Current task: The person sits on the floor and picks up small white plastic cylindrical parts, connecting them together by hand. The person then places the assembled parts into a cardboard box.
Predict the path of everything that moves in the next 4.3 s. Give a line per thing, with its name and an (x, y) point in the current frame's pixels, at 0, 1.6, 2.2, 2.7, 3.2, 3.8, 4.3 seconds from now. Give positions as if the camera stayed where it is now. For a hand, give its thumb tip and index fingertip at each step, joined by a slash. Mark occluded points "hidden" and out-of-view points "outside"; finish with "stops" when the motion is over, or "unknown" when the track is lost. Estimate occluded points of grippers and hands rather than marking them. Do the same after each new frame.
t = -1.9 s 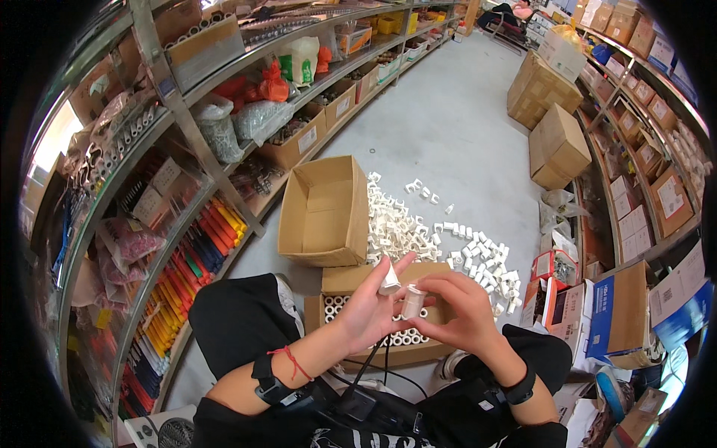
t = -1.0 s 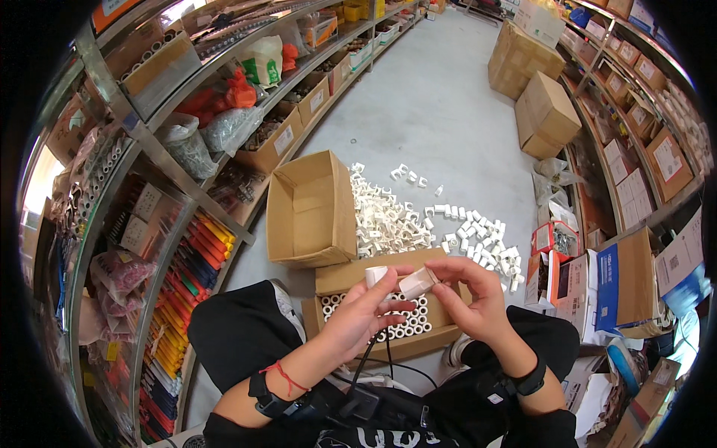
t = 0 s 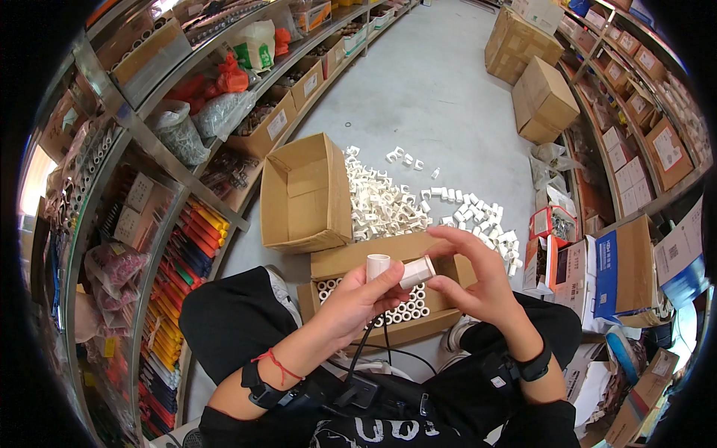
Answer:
white plastic pipe fitting: (417, 271) (436, 271) (425, 271) hidden hidden hidden hidden
white plastic pipe fitting: (378, 267) (356, 264) (363, 262) (363, 257) (387, 262) (407, 246) (407, 257)
left hand: (396, 262)/(406, 269) (369, 251)/(379, 252) (356, 236)/(390, 242) (359, 235)/(388, 231) (373, 239)/(398, 220) (390, 240)/(399, 249) (388, 250)/(397, 259)
right hand: (433, 286)/(435, 231) (440, 270)/(446, 270) (421, 272)/(431, 272) (423, 262)/(430, 270) (409, 275)/(421, 249) (421, 259)/(424, 238) (417, 272)/(423, 252)

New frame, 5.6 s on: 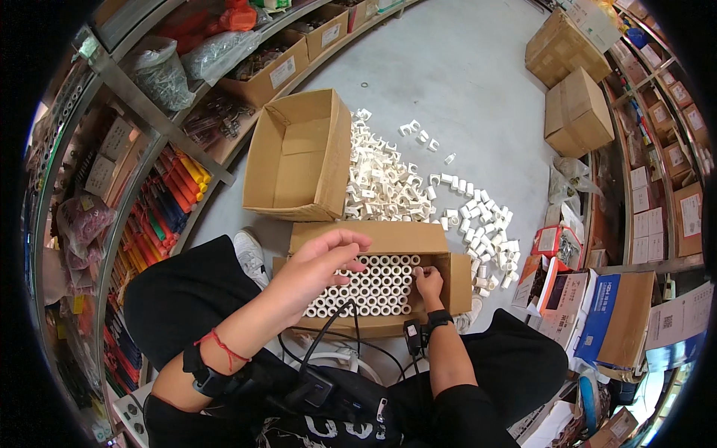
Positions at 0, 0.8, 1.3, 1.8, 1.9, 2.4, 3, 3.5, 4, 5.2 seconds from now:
pair of white plastic pipe fittings: hidden hidden (474, 190) (474, 191) (468, 190) (465, 174) (459, 144) (523, 275) outside (421, 284)
white plastic pipe fitting: hidden hidden (470, 181) (450, 178) (450, 178) (446, 174) (438, 166) (362, 248) (343, 270) (374, 268)
white plastic pipe fitting: hidden hidden (459, 183) (459, 183) (456, 185) (455, 188) (440, 145) (375, 215) (356, 239) (373, 233)
left hand: (357, 245)/(369, 245) (368, 258)/(376, 257) (419, 181)/(417, 181) (444, 192)/(450, 174) (446, 196)/(453, 178) (443, 193)/(452, 181) (436, 149)/(434, 144) (363, 202)/(390, 210) (334, 227)/(370, 226) (352, 226)/(386, 223)
right hand: (416, 269)/(423, 270) (433, 255)/(435, 260) (455, 230)/(468, 222) (465, 206)/(472, 191) (459, 206)/(466, 187) (455, 196)/(455, 187) (451, 157)/(454, 140) (545, 279)/(476, 192) (504, 394)/(441, 362) (417, 279)/(419, 281)

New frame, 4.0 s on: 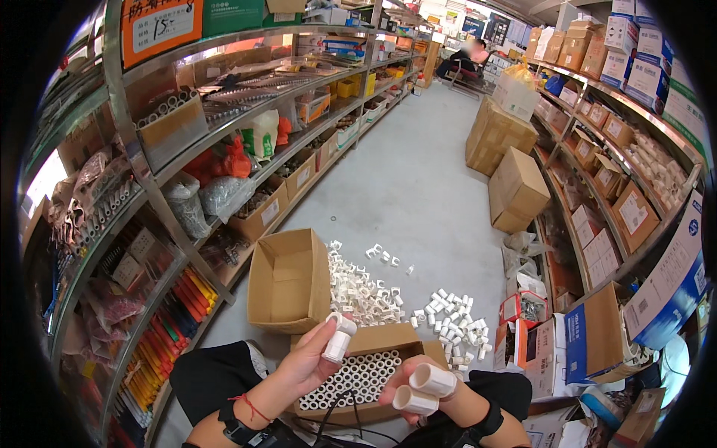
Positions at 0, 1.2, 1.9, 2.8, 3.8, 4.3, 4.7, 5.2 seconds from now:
pair of white plastic pipe fittings: (425, 390) (402, 372) (399, 378) (401, 374) (402, 377) (403, 377) (402, 378) hidden
white plastic pipe fitting: (336, 346) (355, 345) (352, 347) (353, 348) (352, 350) (354, 350) (354, 350) (363, 349)
white plastic pipe fitting: (342, 324) (350, 319) (352, 320) (352, 323) (351, 324) (352, 325) (352, 325) (359, 326)
left hand: (328, 320)/(349, 319) (338, 317)/(358, 316) (341, 315)/(359, 320) (341, 319)/(359, 322) (341, 320)/(358, 322) (342, 320)/(359, 323) (342, 321)/(360, 324) (349, 323)/(365, 326)
right hand: (444, 384)/(395, 368) (399, 370)/(401, 371) (400, 372)/(400, 375) (397, 375)/(404, 372) (401, 377)/(403, 373) (398, 378)/(401, 375) (402, 377)/(407, 379) (397, 363)/(404, 365)

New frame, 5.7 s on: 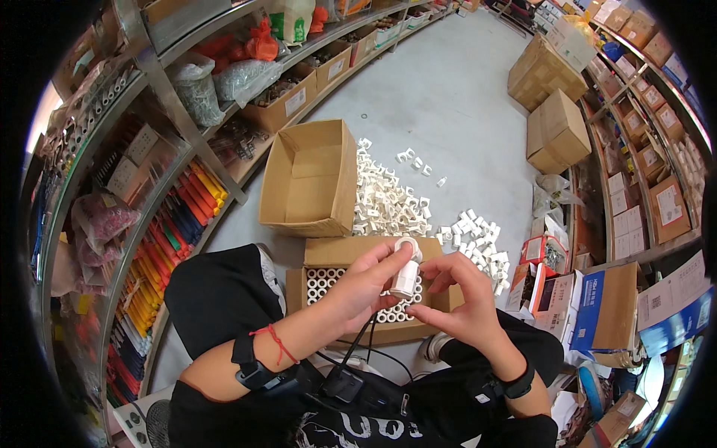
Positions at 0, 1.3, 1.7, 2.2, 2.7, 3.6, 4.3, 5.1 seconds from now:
white plastic pipe fitting: (404, 279) (449, 322) (451, 293) (430, 305) (423, 281) (416, 273) (417, 272) (421, 315)
white plastic pipe fitting: (410, 249) (426, 305) (421, 277) (396, 291) (385, 276) (389, 280) (404, 287) hidden
left hand: (404, 247)/(414, 247) (419, 336)/(435, 279) (426, 306)/(424, 259) (422, 287)/(424, 297) (414, 274)/(417, 277) (390, 256)/(410, 260) (406, 264)/(418, 258) (380, 253)/(400, 249)
right hand: (416, 307)/(427, 271) (445, 337)/(474, 308) (455, 315)/(470, 280) (441, 308)/(435, 288) (436, 297)/(443, 273) (429, 288)/(436, 277) (414, 286)/(422, 275) (426, 311)/(431, 308)

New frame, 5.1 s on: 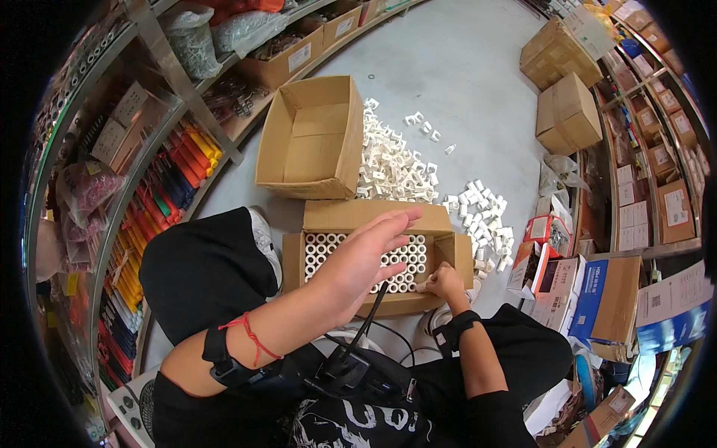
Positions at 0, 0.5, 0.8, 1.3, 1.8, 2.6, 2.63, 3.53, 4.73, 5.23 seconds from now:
left hand: (399, 216)/(419, 214) (397, 215)/(419, 217) (399, 217)/(420, 218) (395, 216)/(418, 220) (395, 217)/(419, 221) (393, 218)/(417, 224) (394, 218)/(418, 224) (395, 220)/(416, 224) (375, 211)/(395, 217) (370, 207)/(389, 215)
right hand: (430, 283)/(434, 280) (426, 284)/(426, 281) (420, 287)/(419, 280) (420, 286)/(419, 279) (423, 284)/(425, 280) (426, 282)/(427, 280) (427, 282)/(428, 280) (425, 283)/(424, 280) (413, 279)/(421, 275) (416, 275)/(416, 274)

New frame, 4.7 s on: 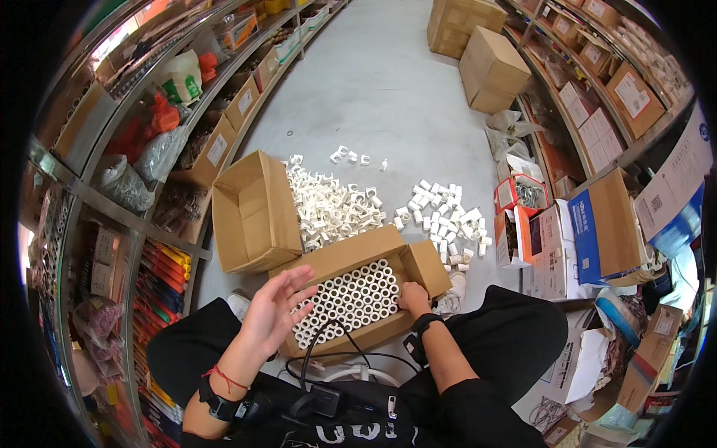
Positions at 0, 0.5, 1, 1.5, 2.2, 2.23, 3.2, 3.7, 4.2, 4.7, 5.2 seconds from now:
handful of white plastic pipe fittings: hidden hidden hidden hidden (412, 213) (412, 213) (403, 213) (401, 210) (440, 185) (328, 337) (306, 399)
left hand: (284, 272)/(309, 269) (282, 270)/(306, 267) (286, 270)/(309, 266) (287, 270)/(312, 268) (345, 225)/(351, 228) (353, 221)/(358, 224) (394, 240)/(403, 219) (390, 233)/(400, 220) (433, 198)/(429, 178) (321, 335)/(347, 251) (272, 408)/(333, 322)
right hand: (398, 299)/(406, 293) (400, 294)/(401, 293) (403, 297)/(404, 294) (405, 300)/(408, 294) (406, 274)/(414, 270) (407, 274)/(414, 272) (400, 281)/(407, 279) (400, 281)/(406, 278) (401, 279)/(407, 277) (393, 260)/(404, 238) (365, 261)/(355, 239)

